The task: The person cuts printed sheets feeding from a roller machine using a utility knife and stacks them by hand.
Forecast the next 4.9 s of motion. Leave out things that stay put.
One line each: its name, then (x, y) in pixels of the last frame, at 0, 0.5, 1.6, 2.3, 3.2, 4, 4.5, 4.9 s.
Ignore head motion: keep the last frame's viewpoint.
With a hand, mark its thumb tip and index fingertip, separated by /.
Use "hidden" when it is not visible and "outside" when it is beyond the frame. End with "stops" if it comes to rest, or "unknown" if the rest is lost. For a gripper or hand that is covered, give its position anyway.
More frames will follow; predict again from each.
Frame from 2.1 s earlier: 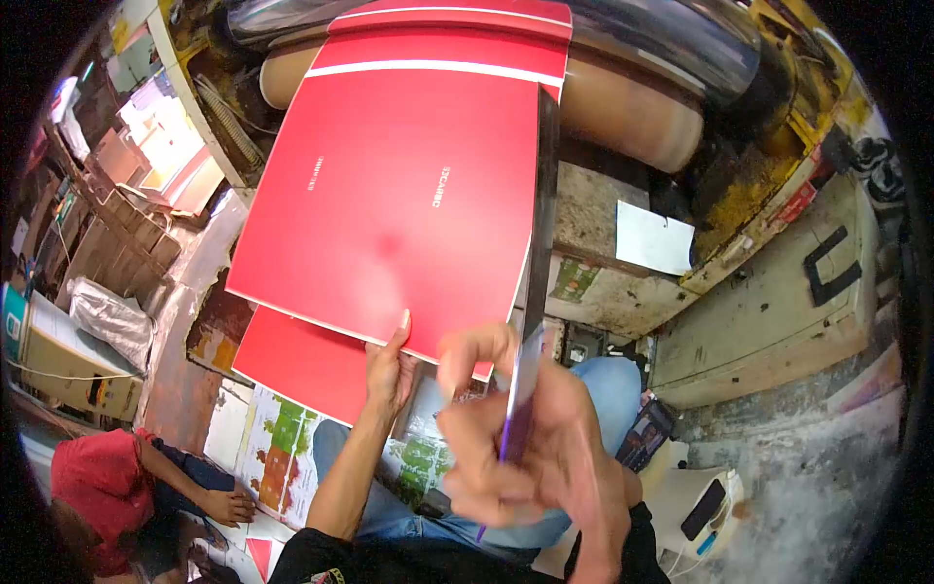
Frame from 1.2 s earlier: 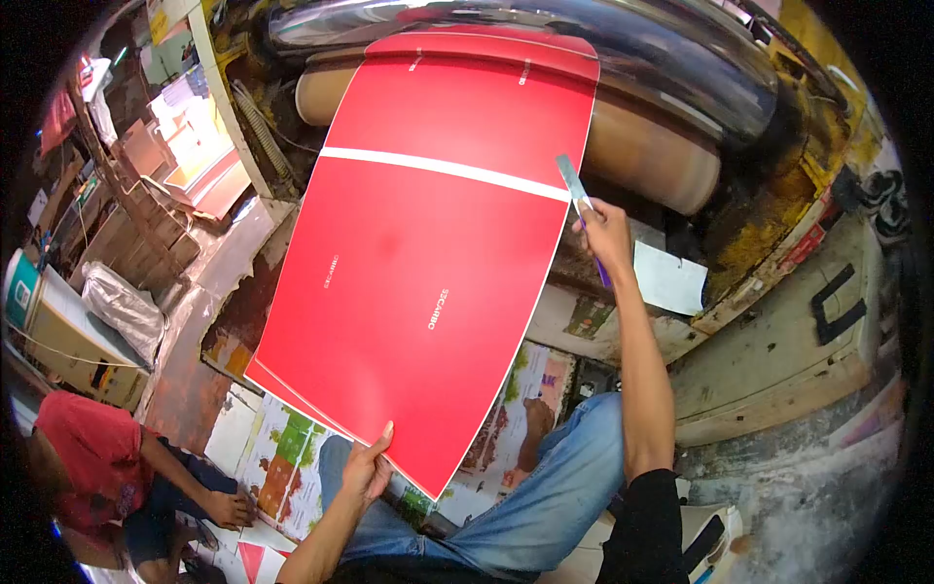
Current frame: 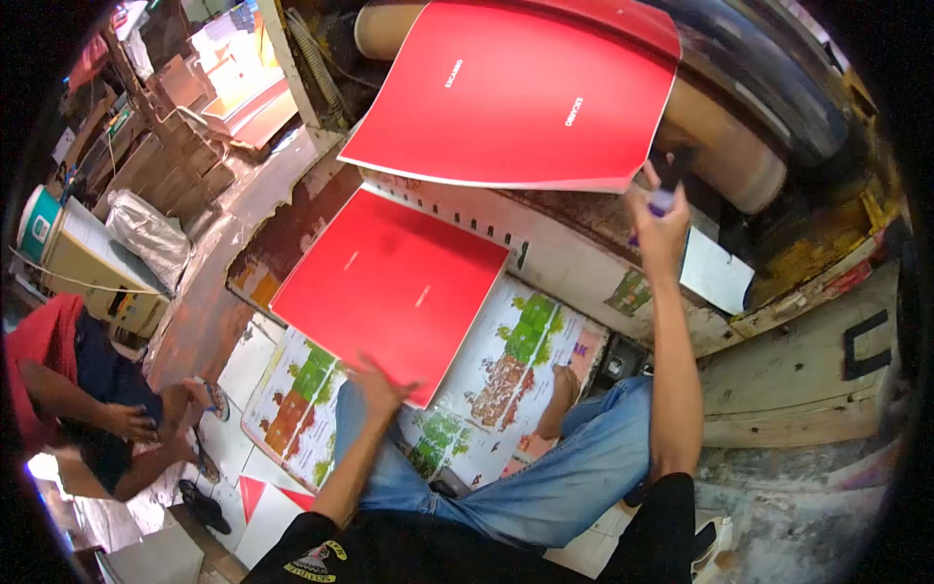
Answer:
purple-handled utility knife: (661, 197) (631, 203) (663, 175) (646, 200) (605, 248) (624, 314) (683, 358) (680, 332)
red printed sheet: (394, 286) (379, 292) (315, 312) hidden hidden hidden hidden hidden
red printed sheet: (518, 99) (516, 146) (468, 226) (412, 295) (386, 285) (321, 326) stops
red printed sheet: hidden (565, 28) (565, 28) (520, 76) (484, 115) (468, 179) (482, 218) (463, 261)
left hand: (408, 376)/(355, 352) (471, 391)/(429, 329) (455, 362)/(457, 348) (364, 430)/(367, 410) (435, 390)/(377, 348) (472, 312)/(476, 297) (443, 369)/(448, 352) (422, 397)/(425, 383)
right hand: (625, 186)/(671, 159) (595, 200)/(595, 195) (662, 165)/(660, 158) (618, 196)/(628, 211) (582, 275)/(605, 290) (621, 370)/(589, 298) outside/(536, 346) (637, 516)/(571, 300)

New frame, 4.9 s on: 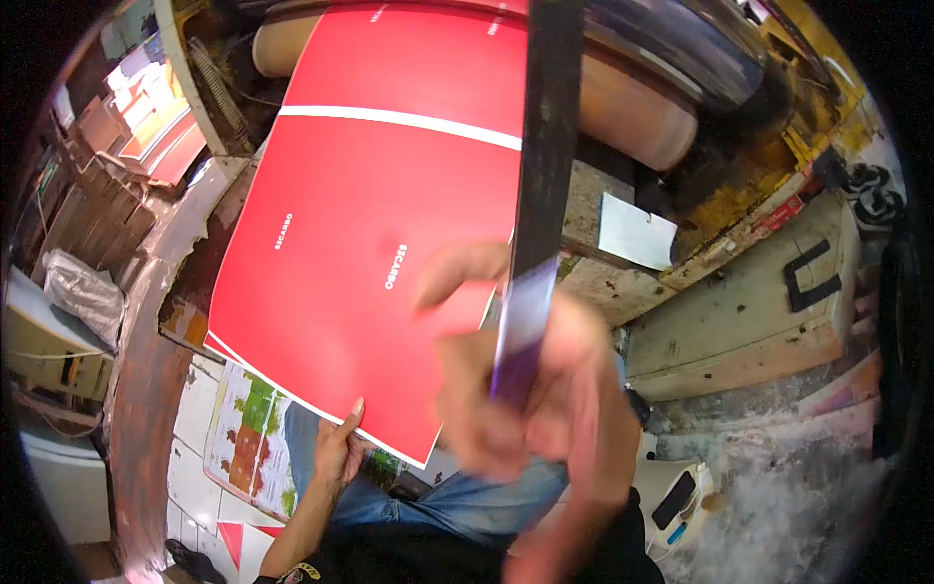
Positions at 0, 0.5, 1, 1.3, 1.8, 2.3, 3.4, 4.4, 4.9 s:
purple-handled utility knife: (531, 292) (543, 222) (521, 262) (501, 280) (563, 217) (474, 274) (548, 218) (511, 253) (478, 284)
red printed sheet: (368, 266) (347, 313) (329, 353) (322, 377) (303, 412) (277, 407) (191, 339) (191, 339) hidden
red printed sheet: (409, 66) (409, 66) (409, 66) (409, 66) (409, 66) (314, 201) (322, 317) (294, 348) (286, 321)
red printed sheet: hidden hidden hidden hidden (380, 32) (380, 32) (380, 32) (336, 140) (309, 183)
left hand: (354, 406)/(357, 392) (328, 457)/(326, 433) (306, 502)/(299, 472) (300, 521)/(292, 491) (272, 538)/(272, 516) (273, 504)/(264, 485) (316, 428)/(317, 409) (290, 411)/(284, 402) (364, 402)/(316, 367)
right hand: (492, 494)/(430, 282) (539, 211)/(532, 219) (537, 276)/(529, 241) (505, 291)/(500, 284) (522, 228)/(551, 225) (443, 264)/(452, 261) (551, 197)/(539, 201) (475, 254)/(492, 265) (443, 311)/(465, 320)

